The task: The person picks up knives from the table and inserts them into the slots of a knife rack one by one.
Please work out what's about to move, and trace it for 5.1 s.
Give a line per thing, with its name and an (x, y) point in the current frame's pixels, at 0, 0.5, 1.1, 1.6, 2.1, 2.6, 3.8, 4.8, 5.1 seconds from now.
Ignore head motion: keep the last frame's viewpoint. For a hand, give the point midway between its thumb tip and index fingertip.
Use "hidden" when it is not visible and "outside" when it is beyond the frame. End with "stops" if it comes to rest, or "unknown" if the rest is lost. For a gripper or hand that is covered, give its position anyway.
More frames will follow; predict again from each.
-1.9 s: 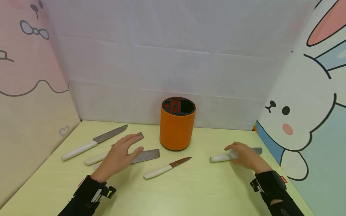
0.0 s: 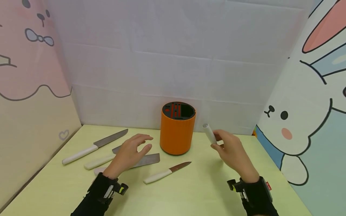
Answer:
white-handled kitchen knife: (216, 145) (197, 141) (186, 147) (182, 149) (181, 149) (181, 150) (184, 148) (184, 112) (186, 99)
left hand: (152, 143) (155, 140) (155, 137) (160, 133) (180, 124) (187, 125) (190, 123) (191, 79) (193, 65)
right hand: (210, 141) (195, 137) (185, 139) (182, 141) (180, 142) (180, 143) (184, 141) (205, 144) (207, 145)

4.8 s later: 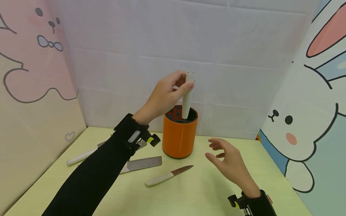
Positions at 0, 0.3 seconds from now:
white-handled kitchen knife: (185, 116) (187, 103)
left hand: (192, 84) (194, 70)

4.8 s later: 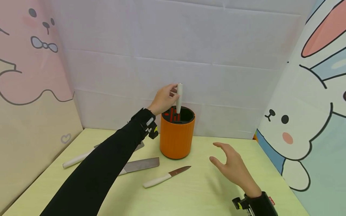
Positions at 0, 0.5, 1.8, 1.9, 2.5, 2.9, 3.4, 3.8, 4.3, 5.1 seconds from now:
small cream-handled paring knife: (167, 176) (167, 176) (167, 176) (167, 176) (167, 176) (167, 176) (167, 176) (167, 176) (166, 177) (176, 168)
left hand: (178, 91) (171, 98) (150, 151) (151, 154) (152, 162) (151, 163) (150, 163) stops
right hand: (211, 150) (212, 150) (210, 154) (210, 154) (207, 156) (195, 162) (170, 171) (160, 175) (159, 179) (170, 169)

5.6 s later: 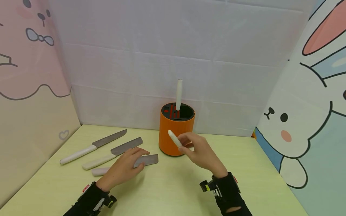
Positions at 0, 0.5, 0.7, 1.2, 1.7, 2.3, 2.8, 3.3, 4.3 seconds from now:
small cream-handled paring knife: (181, 148) (185, 142) (185, 139) (185, 142) (185, 143) (184, 144) (183, 145) (183, 145) (182, 127)
left hand: (146, 159) (146, 160) (146, 160) (146, 160) (151, 157) (175, 130) (187, 120) (187, 123) (189, 103)
right hand: (177, 146) (184, 134) (185, 132) (185, 134) (186, 135) (184, 136) (183, 137) (182, 136) (186, 134)

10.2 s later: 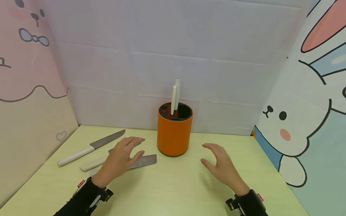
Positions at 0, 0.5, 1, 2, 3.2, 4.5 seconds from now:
cleaver with pale pink handle: (133, 164) (133, 164) (133, 164) (133, 164) (128, 163) (171, 167)
left hand: (143, 147) (144, 155) (144, 156) (116, 166) (114, 173) (157, 172)
right hand: (202, 153) (201, 156) (198, 158) (198, 159) stops

